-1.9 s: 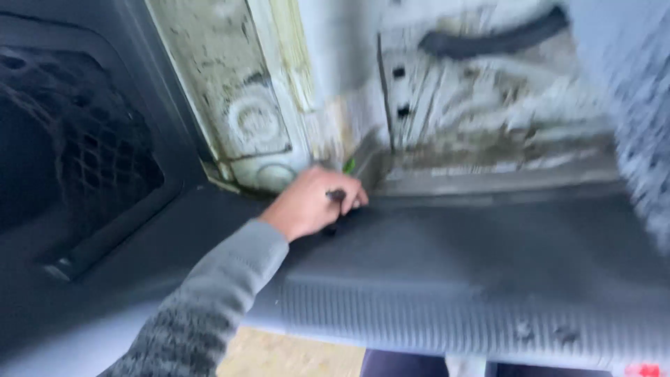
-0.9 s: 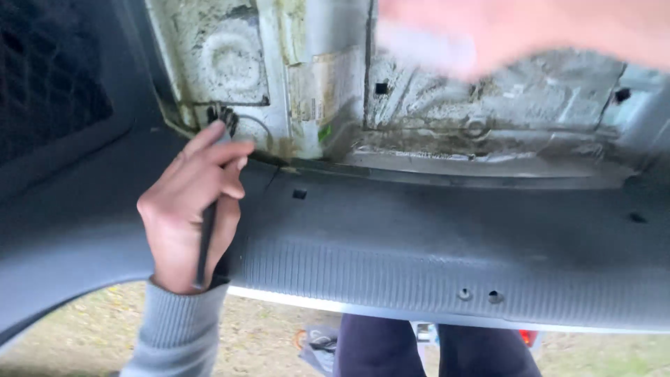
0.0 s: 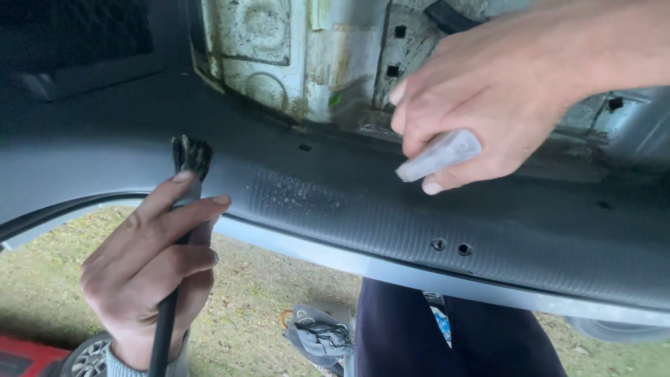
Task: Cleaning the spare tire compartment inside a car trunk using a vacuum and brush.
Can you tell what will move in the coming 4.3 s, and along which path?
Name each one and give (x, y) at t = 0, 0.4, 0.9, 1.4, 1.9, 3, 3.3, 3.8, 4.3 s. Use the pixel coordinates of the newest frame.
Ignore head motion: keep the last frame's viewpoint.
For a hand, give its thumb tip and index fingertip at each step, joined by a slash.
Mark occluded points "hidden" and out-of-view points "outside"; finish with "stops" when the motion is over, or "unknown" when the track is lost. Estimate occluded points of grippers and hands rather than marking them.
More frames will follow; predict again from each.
black detailing brush: (175, 262) (261, 239) (290, 226) (305, 229) (373, 230) (362, 280) (259, 293) (123, 261) (145, 221)
spray bottle with clear nozzle: (452, 149) (632, 161) (500, 113) (639, 137) outside outside outside (609, 203) (461, 194)
left hand: (216, 218)/(206, 258) (293, 205)/(282, 233) (321, 200)/(311, 230) (324, 248)/(321, 247) (390, 244)/(389, 246) (385, 266)/(379, 279) (300, 253)/(270, 270) (165, 253)/(131, 256) (209, 213)/(189, 205)
right hand: (440, 181)/(490, 151) (597, 194)/(647, 174) (488, 147)/(517, 124) (623, 163)/(668, 131) outside outside outside (556, 229)/(584, 199) (426, 221)/(461, 198)

